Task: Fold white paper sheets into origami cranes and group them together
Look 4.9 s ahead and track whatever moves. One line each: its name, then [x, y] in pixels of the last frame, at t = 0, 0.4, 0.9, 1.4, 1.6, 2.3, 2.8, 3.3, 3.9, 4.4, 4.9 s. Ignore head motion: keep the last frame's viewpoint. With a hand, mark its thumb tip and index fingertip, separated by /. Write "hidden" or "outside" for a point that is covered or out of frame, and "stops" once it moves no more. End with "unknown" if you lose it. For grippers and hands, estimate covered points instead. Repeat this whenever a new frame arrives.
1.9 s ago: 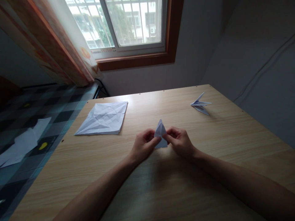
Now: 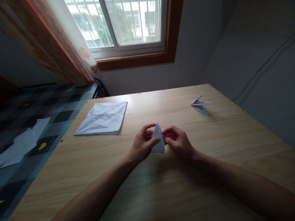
white origami crane: [159, 139] [160, 136] [160, 138] [160, 139] [160, 139] [158, 139] [157, 144] [158, 146] [162, 133] [158, 135] [160, 136]
left hand: [161, 139]/[157, 127] [161, 142]/[156, 131] [161, 141]/[156, 124] [162, 142]/[158, 125] [163, 143]/[159, 126] [160, 140]/[158, 129] [161, 137]/[160, 139] [163, 138]/[155, 140] [164, 142]/[157, 143] [161, 143]/[160, 143] [159, 141]/[159, 146]
right hand: [164, 138]/[163, 135] [164, 137]/[164, 133] [164, 138]/[164, 134] [164, 135]/[163, 126] [165, 134]/[163, 126] [164, 134]/[165, 135] [161, 138]/[164, 138] [159, 137]/[161, 139] [167, 131]/[167, 132] [163, 143]/[163, 141] [166, 135]/[167, 138]

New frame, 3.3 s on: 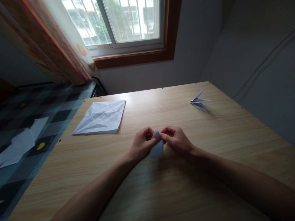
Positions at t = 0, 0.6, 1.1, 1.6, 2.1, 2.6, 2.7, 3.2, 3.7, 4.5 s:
white origami crane: [157, 145] [161, 132] [157, 133] [159, 134] [163, 120] [163, 119] [163, 119] [163, 118] [188, 100] [191, 100]
left hand: [162, 137]/[154, 139] [163, 140]/[156, 142] [159, 141]/[159, 141] [158, 139]/[158, 145] [145, 127]/[146, 130] [142, 125]/[143, 125] [142, 124]/[143, 125] [142, 123]/[142, 126] [144, 124]/[143, 127] [143, 125]/[142, 125]
right hand: [158, 135]/[159, 138] [166, 129]/[166, 131] [162, 141]/[162, 139] [165, 134]/[165, 136] [182, 115]/[183, 116] [184, 114]/[185, 115] [184, 114]/[186, 115] [184, 113]/[185, 114] [198, 104]/[201, 105] [198, 107]/[208, 102]

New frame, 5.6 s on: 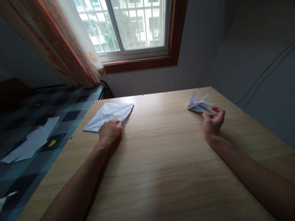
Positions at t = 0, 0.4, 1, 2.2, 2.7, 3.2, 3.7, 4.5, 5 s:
creased white paper sheet: [112, 115] [117, 111] [171, 141] [170, 136] [170, 135] [172, 129] [165, 123] [168, 127] [168, 129]
left hand: [120, 123]/[120, 123] [130, 118]/[130, 120] [165, 150]/[166, 131] [157, 143]/[150, 125] [157, 143]/[150, 124] [156, 137]/[147, 122] [150, 134]/[137, 113] [144, 137]/[151, 133] [152, 133]/[148, 116]
right hand: [203, 114]/[212, 109] [202, 114]/[210, 109] [197, 112]/[199, 109] [182, 134]/[181, 119] [189, 118]/[190, 114] [184, 122]/[182, 120] [184, 134]/[179, 133] [184, 136]/[180, 132] [183, 128]/[188, 113]

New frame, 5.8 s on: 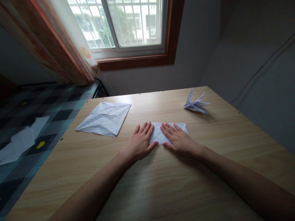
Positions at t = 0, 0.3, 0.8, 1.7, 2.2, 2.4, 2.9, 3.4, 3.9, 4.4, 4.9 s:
creased white paper sheet: [162, 133] [163, 134] [166, 133] [153, 131] [153, 131] [153, 130] [153, 129] [151, 129] [153, 130] [152, 130] [146, 120]
left hand: [157, 142]/[153, 127] [156, 142]/[151, 125] [162, 152]/[160, 128] [161, 150]/[161, 140] [156, 146]/[154, 147] [156, 144]/[151, 147] [154, 138]/[159, 133] [160, 146]/[161, 132] [160, 148]/[160, 131] [160, 147]/[160, 133] [148, 126]/[146, 127]
right hand: [163, 144]/[160, 129] [172, 144]/[170, 127] [177, 151]/[178, 127] [170, 143]/[167, 145] [170, 146]/[169, 146] [173, 139]/[171, 139] [170, 133]/[167, 130] [174, 143]/[165, 137] [182, 142]/[178, 143] [172, 141]/[168, 141] [172, 142]/[162, 146]

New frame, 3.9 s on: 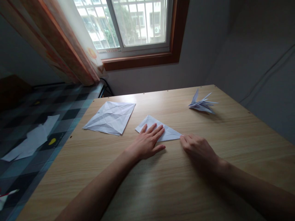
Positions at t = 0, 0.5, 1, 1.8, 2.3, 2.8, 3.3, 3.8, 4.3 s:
creased white paper sheet: [158, 129] [157, 129] [151, 119] [162, 138] [164, 136] stops
left hand: [165, 148]/[165, 131] [165, 147]/[165, 133] [154, 126]/[151, 127] [154, 132]/[157, 121] [159, 146]/[160, 129] [160, 144]/[160, 128] [161, 147]/[168, 134] [164, 145]/[166, 132] [165, 149]/[164, 130]
right hand: [188, 142]/[183, 143] [177, 141]/[173, 141] [178, 142]/[168, 146] [175, 147]/[167, 146] [179, 145]/[177, 146] [175, 135]/[171, 129] [179, 143]/[171, 135] [188, 149]/[181, 139] [181, 141]/[175, 135]

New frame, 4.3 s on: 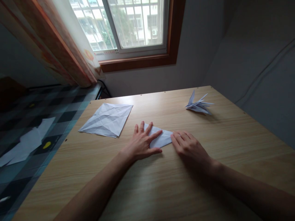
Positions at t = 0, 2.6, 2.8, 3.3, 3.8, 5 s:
creased white paper sheet: [161, 137] [163, 130] [164, 131] [161, 136] [161, 139] [160, 139]
right hand: [178, 143]/[172, 137] [163, 133]/[163, 121] [160, 132]/[165, 119] [167, 129]/[163, 123] [173, 140]/[163, 135] [161, 152]/[161, 126]

